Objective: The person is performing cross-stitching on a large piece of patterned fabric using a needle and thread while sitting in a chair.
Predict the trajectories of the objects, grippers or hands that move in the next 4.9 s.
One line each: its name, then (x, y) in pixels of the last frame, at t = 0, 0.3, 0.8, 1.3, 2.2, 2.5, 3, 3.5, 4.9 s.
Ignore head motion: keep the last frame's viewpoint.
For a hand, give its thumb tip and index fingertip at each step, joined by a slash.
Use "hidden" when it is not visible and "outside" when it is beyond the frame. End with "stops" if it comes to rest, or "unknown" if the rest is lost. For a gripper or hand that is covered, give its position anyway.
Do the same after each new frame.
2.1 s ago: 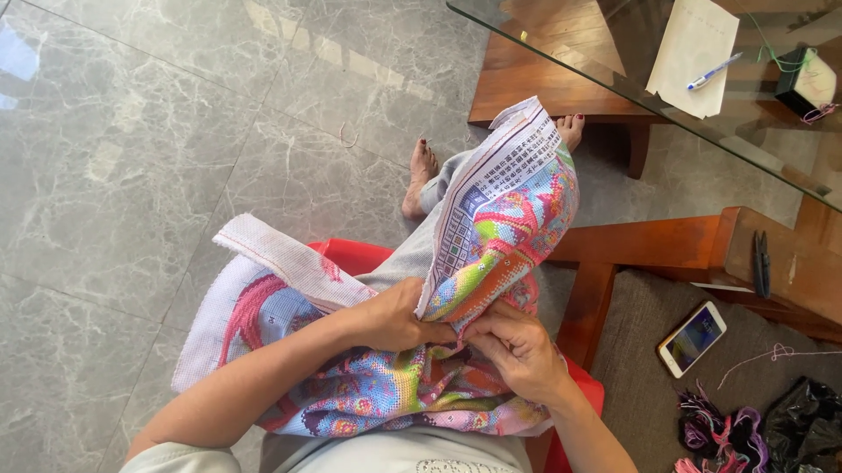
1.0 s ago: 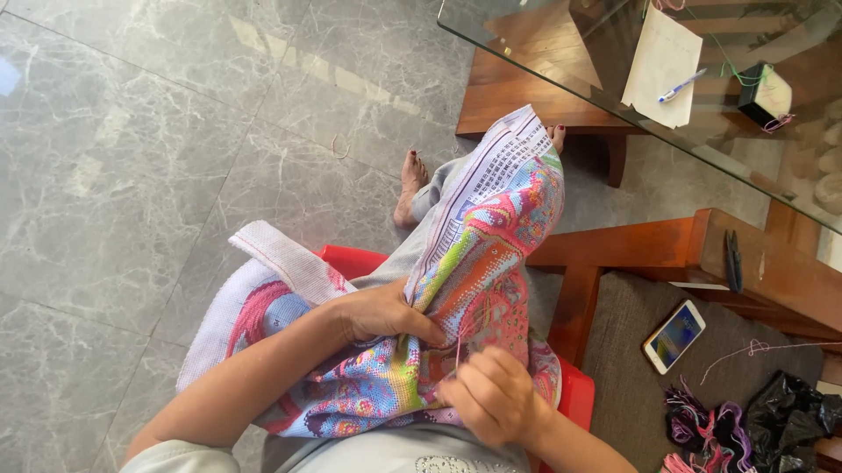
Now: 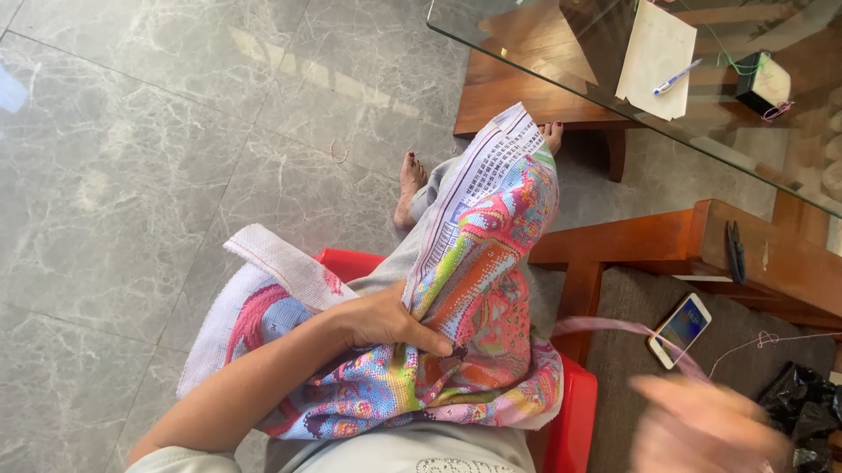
needle with pink thread: (471, 334) (475, 329) (460, 334) (444, 338) (466, 329) (474, 326) (467, 341) hidden (444, 343)
left hand: (449, 351)/(471, 301) (442, 351)/(458, 323) (441, 350)/(457, 320) (437, 347)/(451, 322) (423, 337)/(421, 325) (444, 341)/(433, 336) (445, 340)/(433, 332) (444, 341)/(447, 317) (433, 351)/(444, 317)

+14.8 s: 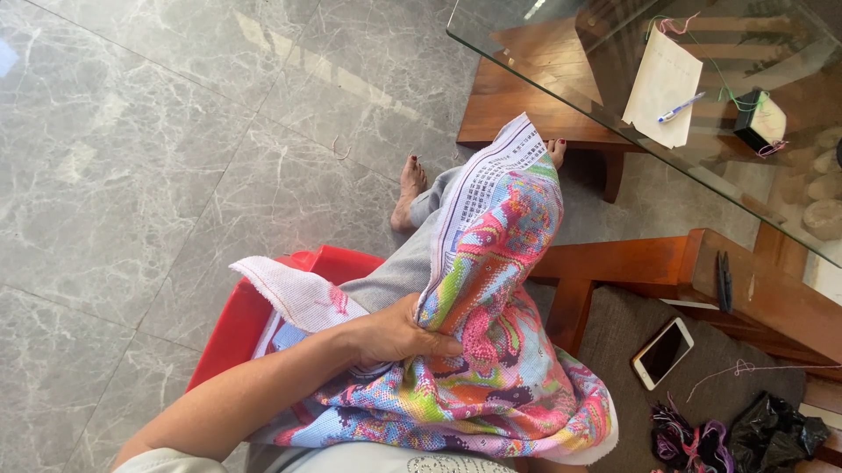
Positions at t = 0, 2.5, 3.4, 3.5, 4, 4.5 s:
colorful cross-stitch fabric: (454, 322) (437, 322) (424, 318) stops
needle with pink thread: hidden hidden (568, 282) (624, 288) (644, 287) (663, 287)
left hand: (472, 345)/(473, 335) (438, 355)/(448, 327) (415, 353)/(430, 330) (414, 354)/(432, 329) (415, 351)/(433, 328) (414, 347)/(434, 327)

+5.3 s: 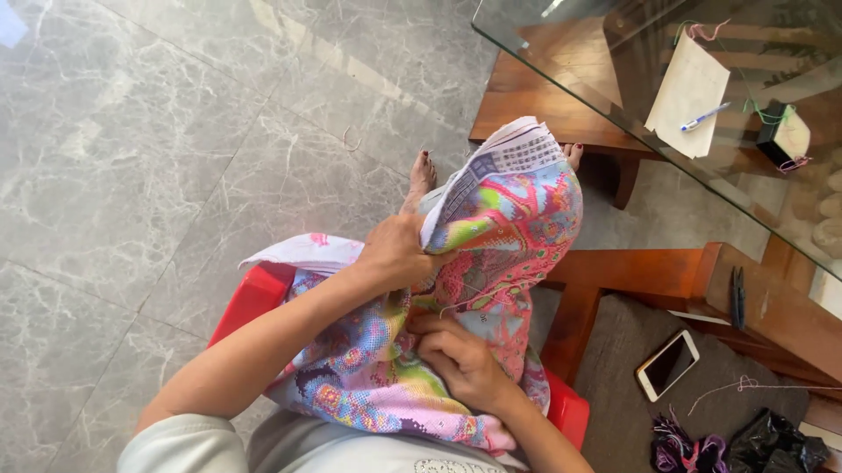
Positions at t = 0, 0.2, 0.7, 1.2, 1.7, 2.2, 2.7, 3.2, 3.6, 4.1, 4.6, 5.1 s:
colorful cross-stitch fabric: (441, 292) (445, 299) (454, 298) (451, 305) (452, 304) (454, 308) (454, 309) (454, 309) (454, 307) (454, 309) stops
needle with pink thread: (441, 315) (491, 272) (486, 320) (476, 325) (471, 324) (466, 330) (465, 331) (462, 331) (462, 338) (463, 339) (467, 338) (482, 336)
left hand: (454, 252)/(429, 249) (482, 252)/(462, 205) (446, 311)/(448, 303) (456, 329)/(464, 320) (455, 327)/(463, 321) (458, 339)/(455, 329) (457, 340)/(453, 330) (455, 342)/(451, 330) (455, 337)/(459, 329) (457, 340)/(452, 327) (449, 346)/(450, 338) (449, 341)/(462, 327)
right hand: (425, 349)/(424, 357) (512, 281)/(511, 286) (491, 331)/(483, 329) (488, 336)/(479, 326) (488, 337)/(475, 326) (489, 338)/(473, 325) (486, 337)/(472, 325) (489, 335)/(468, 323) (484, 329)/(474, 325) (479, 331)/(469, 333) (485, 334)/(480, 331) (492, 340)/(492, 329)

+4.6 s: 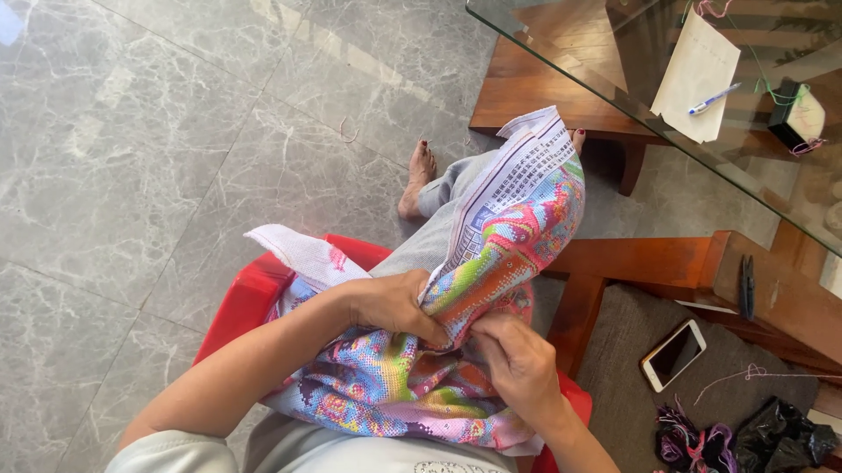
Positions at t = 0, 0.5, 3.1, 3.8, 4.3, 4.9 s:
left hand: (445, 345)/(446, 337) (444, 341)/(458, 325) (446, 347)/(450, 326) (446, 343)/(443, 330) (445, 344)/(444, 332) (444, 344)/(437, 335)

